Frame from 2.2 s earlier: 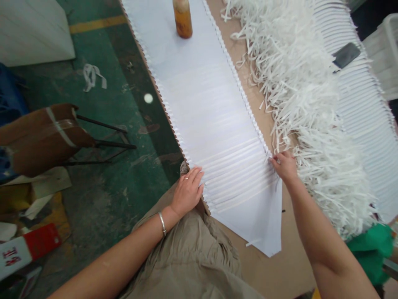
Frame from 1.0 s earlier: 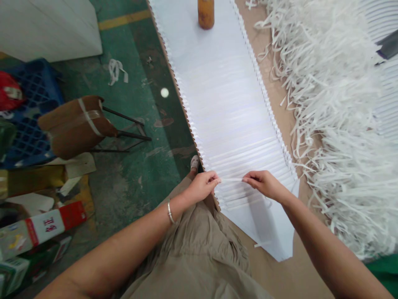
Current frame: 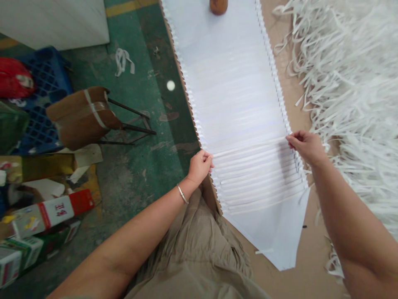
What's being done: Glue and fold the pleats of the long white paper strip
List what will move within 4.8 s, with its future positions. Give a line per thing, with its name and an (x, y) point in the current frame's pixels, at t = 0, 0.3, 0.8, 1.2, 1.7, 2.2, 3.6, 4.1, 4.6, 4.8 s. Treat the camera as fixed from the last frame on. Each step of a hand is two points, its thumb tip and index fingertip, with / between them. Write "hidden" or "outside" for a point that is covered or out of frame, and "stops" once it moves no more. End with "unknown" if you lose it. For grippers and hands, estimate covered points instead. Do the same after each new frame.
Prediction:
thin white paper strip: hidden hidden hidden hidden hidden (312, 154) (250, 149) (249, 144) stops
left hand: (212, 157)/(211, 161) (213, 157)/(212, 161) (213, 156)/(212, 160) (213, 156)/(212, 160) (210, 157)/(207, 156) (223, 170)/(225, 168) (211, 154)/(208, 157) stops
right hand: (286, 138)/(289, 141) (288, 137)/(290, 140) (285, 137)/(287, 139) (284, 136)/(286, 139) (315, 146)/(315, 148) (297, 161)/(295, 167) (285, 144)/(288, 150) (287, 136)/(289, 140) (287, 129)/(289, 134) (285, 132)/(288, 135)

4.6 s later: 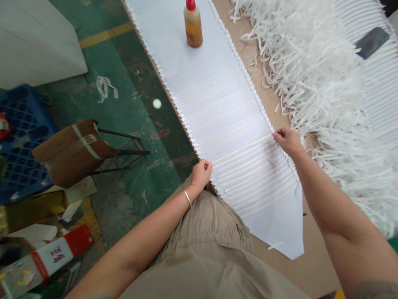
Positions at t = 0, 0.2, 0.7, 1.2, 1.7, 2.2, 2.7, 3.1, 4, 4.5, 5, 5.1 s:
thin white paper strip: hidden hidden hidden hidden (269, 165) (246, 172) (239, 158) (240, 148) stops
left hand: (210, 165)/(209, 169) (210, 165)/(209, 169) (210, 166)/(210, 169) (209, 165)/(210, 168) (210, 166)/(210, 169) (234, 175)/(236, 177) (207, 165)/(204, 169) (208, 161)/(207, 165) (208, 160)/(208, 164) (208, 160)/(208, 164) (207, 168)/(207, 170) (212, 172)/(213, 174)
right hand: (272, 133)/(275, 136) (271, 135)/(274, 137) (269, 135)/(270, 137) (268, 136)/(271, 138) (270, 157)/(272, 158) (235, 176)/(236, 177) (263, 155)/(264, 158) (268, 138)/(273, 141) (268, 130)/(270, 133) (268, 131)/(269, 132) (292, 145)/(292, 144) (291, 147)/(291, 147)

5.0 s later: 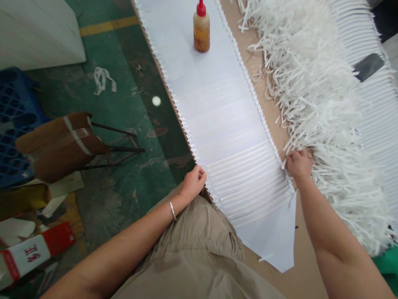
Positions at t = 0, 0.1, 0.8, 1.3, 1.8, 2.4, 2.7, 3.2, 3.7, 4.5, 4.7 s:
thin white paper strip: (288, 161) (282, 165) (239, 194) (242, 176) (237, 158) (237, 150) stops
left hand: (205, 175)/(204, 177) (209, 180)/(210, 182) (228, 188)/(229, 192) (209, 180)/(208, 184) (204, 164)/(203, 168) (205, 163)/(204, 166) (206, 162)/(204, 165) (208, 164)/(207, 168) (204, 161)/(204, 165) stops
right hand: (289, 158)/(290, 157) (288, 160)/(288, 160) (237, 187)/(237, 184) (249, 175)/(256, 182) (264, 148)/(266, 154) (267, 137)/(270, 140) stops

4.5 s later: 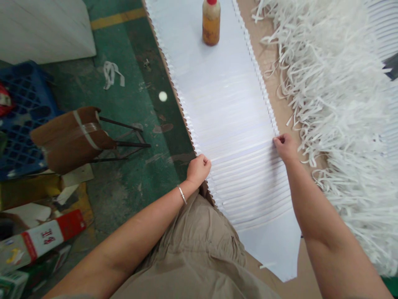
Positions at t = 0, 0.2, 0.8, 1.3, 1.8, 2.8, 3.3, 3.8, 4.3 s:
left hand: (206, 162)/(207, 166) (207, 163)/(207, 167) (207, 164)/(207, 167) (213, 169)/(212, 173) (213, 170)/(213, 174) (209, 166)/(209, 169) (207, 164)/(207, 166) (207, 163)/(207, 166) (204, 163)/(201, 169)
right hand: (274, 139)/(276, 141) (274, 139)/(276, 141) (275, 139)/(276, 141) (275, 139)/(276, 141) (275, 139)/(276, 141) (275, 139)/(276, 141) (275, 139)/(277, 141) (275, 139)/(277, 141) (295, 145)/(294, 140)

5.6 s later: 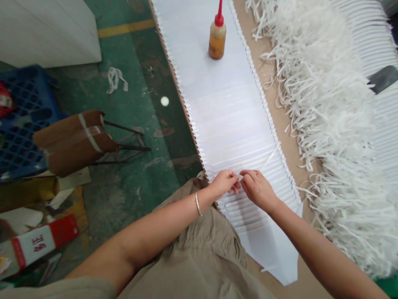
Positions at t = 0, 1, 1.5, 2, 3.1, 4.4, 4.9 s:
thin white paper strip: (256, 170) (241, 155) (242, 152) (241, 152) (243, 149) hidden hidden
thin white paper strip: hidden hidden hidden hidden (284, 136) (242, 150) (241, 148)
left hand: (242, 177)/(239, 182) (206, 165)/(207, 167) (208, 163)/(208, 166) (208, 163)/(208, 166) (225, 169)/(225, 174) (209, 159)/(208, 162) (208, 158)/(207, 162)
right hand: (244, 182)/(241, 185) (269, 148)/(272, 151) (272, 143)/(275, 145) (272, 140)/(273, 144) (278, 144)/(283, 151) (272, 142)/(274, 145) (273, 138)/(275, 141)

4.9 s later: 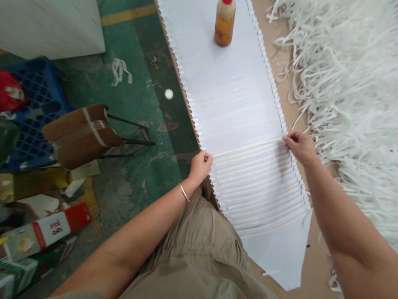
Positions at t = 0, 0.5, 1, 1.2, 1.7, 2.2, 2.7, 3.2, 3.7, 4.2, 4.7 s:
thin white paper strip: (298, 119) (298, 119) (298, 119) (298, 119) (302, 116) (271, 167) (250, 159) (247, 142) (248, 142) (245, 142) (244, 141)
left hand: (211, 157)/(210, 162) (211, 157)/(211, 161) (211, 158)/(210, 161) (211, 157)/(208, 162) (216, 162)/(213, 168) (261, 188)/(272, 185) (215, 165)/(214, 169) (212, 152)/(209, 157) stops
right hand: (284, 138)/(286, 141) (280, 137)/(282, 140) (279, 136)/(281, 139) (282, 137)/(284, 138) (294, 124)/(295, 126) (267, 190)/(267, 191) (282, 154)/(288, 160) (282, 132)/(287, 135) (282, 132)/(286, 134) (280, 132)/(282, 134) (279, 131)/(281, 134)

